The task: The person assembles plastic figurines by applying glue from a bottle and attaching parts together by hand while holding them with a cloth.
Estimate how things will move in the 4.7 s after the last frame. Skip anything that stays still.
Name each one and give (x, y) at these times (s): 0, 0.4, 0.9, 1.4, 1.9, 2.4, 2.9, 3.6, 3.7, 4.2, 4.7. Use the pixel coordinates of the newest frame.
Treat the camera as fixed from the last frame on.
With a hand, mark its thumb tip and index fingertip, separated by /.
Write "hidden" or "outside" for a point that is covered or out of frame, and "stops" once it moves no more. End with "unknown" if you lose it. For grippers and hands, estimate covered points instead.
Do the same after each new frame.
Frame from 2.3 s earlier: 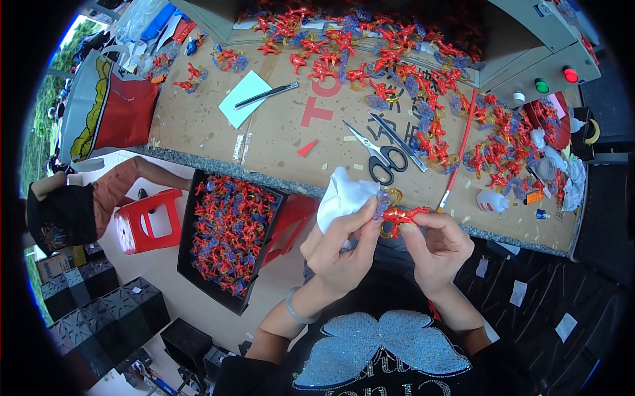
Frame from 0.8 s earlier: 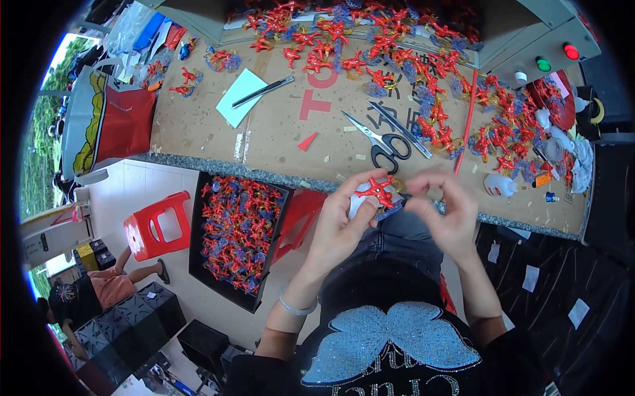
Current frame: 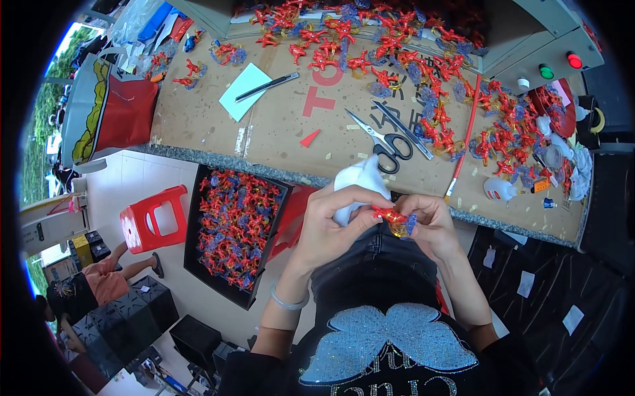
red figurine with blue and amber base: (395, 220) (394, 220) (397, 225) (393, 208) (383, 211) (379, 212) (286, 205) hidden hidden hidden hidden
white cloth: (357, 184) (354, 188) (360, 192) (347, 189) (337, 193) (331, 193) (250, 199) (213, 211) (237, 203) (342, 200) (311, 189)
left hand: (382, 219)/(382, 206) (379, 215)/(385, 199) (383, 223)/(391, 206) (374, 206)/(371, 193) (362, 204)/(361, 201) (361, 205)/(355, 204) (275, 205)/(270, 208) (222, 206)/(221, 199) (249, 200)/(251, 190) (348, 203)/(357, 188) (315, 186)/(317, 168)
right hand: (406, 233)/(400, 217) (408, 231)/(402, 215) (409, 236)/(407, 219) (417, 216)/(395, 213) (413, 210)/(386, 207) (410, 206)/(383, 208) (414, 205)/(393, 203) (364, 190)/(358, 189) (361, 143)/(356, 149) outside outside

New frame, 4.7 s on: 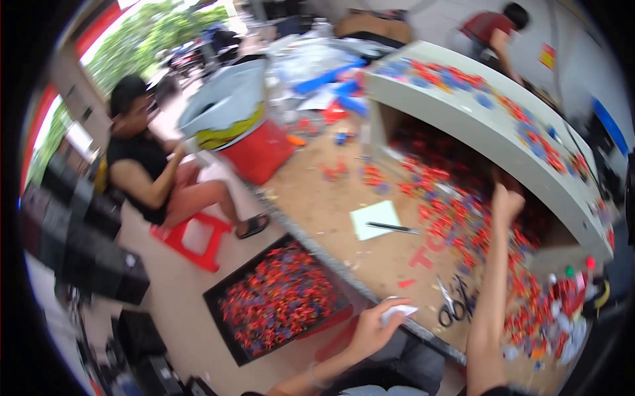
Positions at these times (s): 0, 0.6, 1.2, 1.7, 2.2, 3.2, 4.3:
red figurine with blue and amber base: hidden (429, 307) (433, 336) (431, 333) (432, 330) (451, 350) (462, 332)
white cloth: (397, 313) (416, 330) (420, 334) (416, 332) (416, 330) (444, 355) (453, 333)
left hand: (402, 313)/(408, 301) (430, 315)/(436, 301) (429, 345)/(431, 319) (424, 339)/(429, 317) (427, 337)/(428, 314) (451, 358)/(459, 330) (456, 350)/(465, 312)
right hand: (499, 172)/(503, 169) (454, 326)/(459, 318) (444, 330)/(440, 327) (451, 323)/(441, 322) (444, 336)/(444, 325) (457, 343)/(457, 339) (503, 348)/(517, 340)

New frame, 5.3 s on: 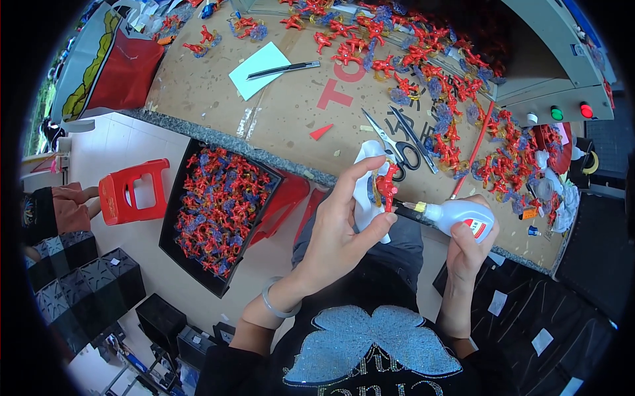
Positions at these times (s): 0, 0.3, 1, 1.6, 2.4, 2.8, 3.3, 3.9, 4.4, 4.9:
red figurine with blue and amber base: (384, 187) (384, 189) (383, 190) (382, 190) (382, 191) (387, 195) (393, 200) (399, 207) (416, 216) (400, 202)
white cloth: (367, 190) (366, 192) (367, 193) (364, 193) (365, 194) (375, 206) (387, 223) (393, 232) (407, 233) (390, 207)
white glue bottle with red label: (460, 217) (457, 218) (456, 224) (456, 225) (456, 226) (458, 226) (459, 230) (509, 214) (488, 208) (493, 211)
left hand: (393, 218)/(380, 159) (387, 218)/(381, 163) (387, 219)/(382, 165) (383, 217)/(378, 165) (384, 218)/(378, 166) (389, 218)/(389, 167) (389, 212)/(400, 173) (368, 188)/(412, 188) (411, 220)/(430, 186) (408, 215)/(396, 170)
right hand: (456, 227)/(459, 204) (451, 225)/(453, 205) (442, 230)/(450, 211) (441, 232)/(450, 213) (444, 234)/(450, 213) (446, 233)/(453, 212) (445, 238)/(454, 215) (504, 225)/(505, 196) (477, 209)/(488, 198) (460, 246)/(481, 233)

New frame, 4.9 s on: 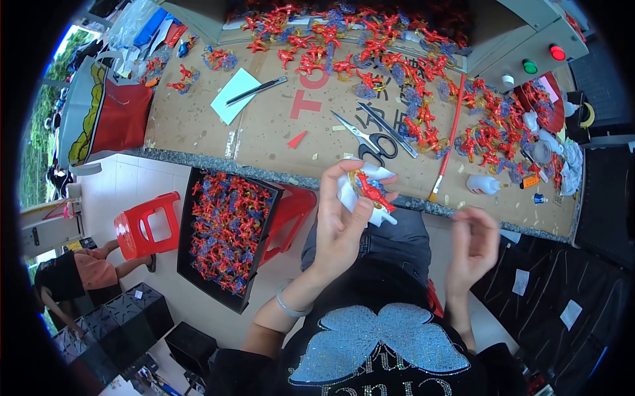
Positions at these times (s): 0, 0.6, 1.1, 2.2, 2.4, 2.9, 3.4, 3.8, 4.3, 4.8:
red figurine with blue and amber base: (370, 189) (370, 192) (354, 205) (358, 210) (359, 209) (368, 188) (366, 188) (368, 189) (368, 194) (355, 199)
white cloth: (361, 195) (328, 180) (322, 214) hidden hidden (313, 214) (384, 269) (378, 264) (353, 251) (328, 214)
left hand: (379, 200)/(362, 160) (334, 193)/(320, 172) (350, 207)/(351, 189) (350, 205)/(359, 201) (347, 204)/(358, 199) (319, 199)/(308, 173) (374, 249)/(386, 240) (383, 265)/(388, 256) (345, 247)/(350, 243) (348, 212)/(349, 202)
right hand: (453, 225)/(472, 208) (393, 205)/(391, 198) (377, 213)/(375, 205) (379, 224)/(376, 213) (380, 220)/(376, 209) (390, 198)/(385, 195) (388, 198)/(384, 196) (391, 199)/(386, 196) (391, 206)/(387, 199) (377, 210)/(379, 200)

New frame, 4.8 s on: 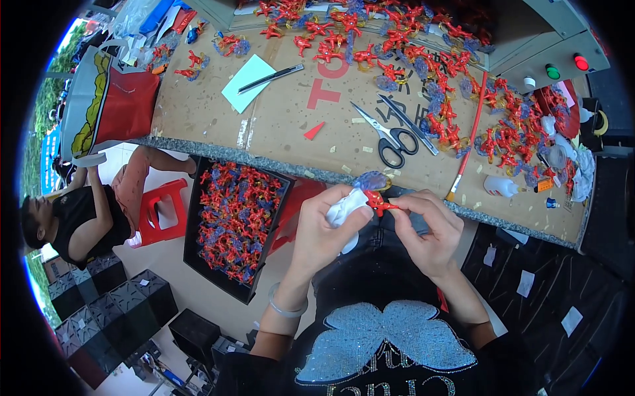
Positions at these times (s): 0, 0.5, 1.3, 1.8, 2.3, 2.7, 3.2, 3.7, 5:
left hand: (368, 209)/(368, 199) (376, 204)/(373, 213) (377, 206)/(373, 219) stops

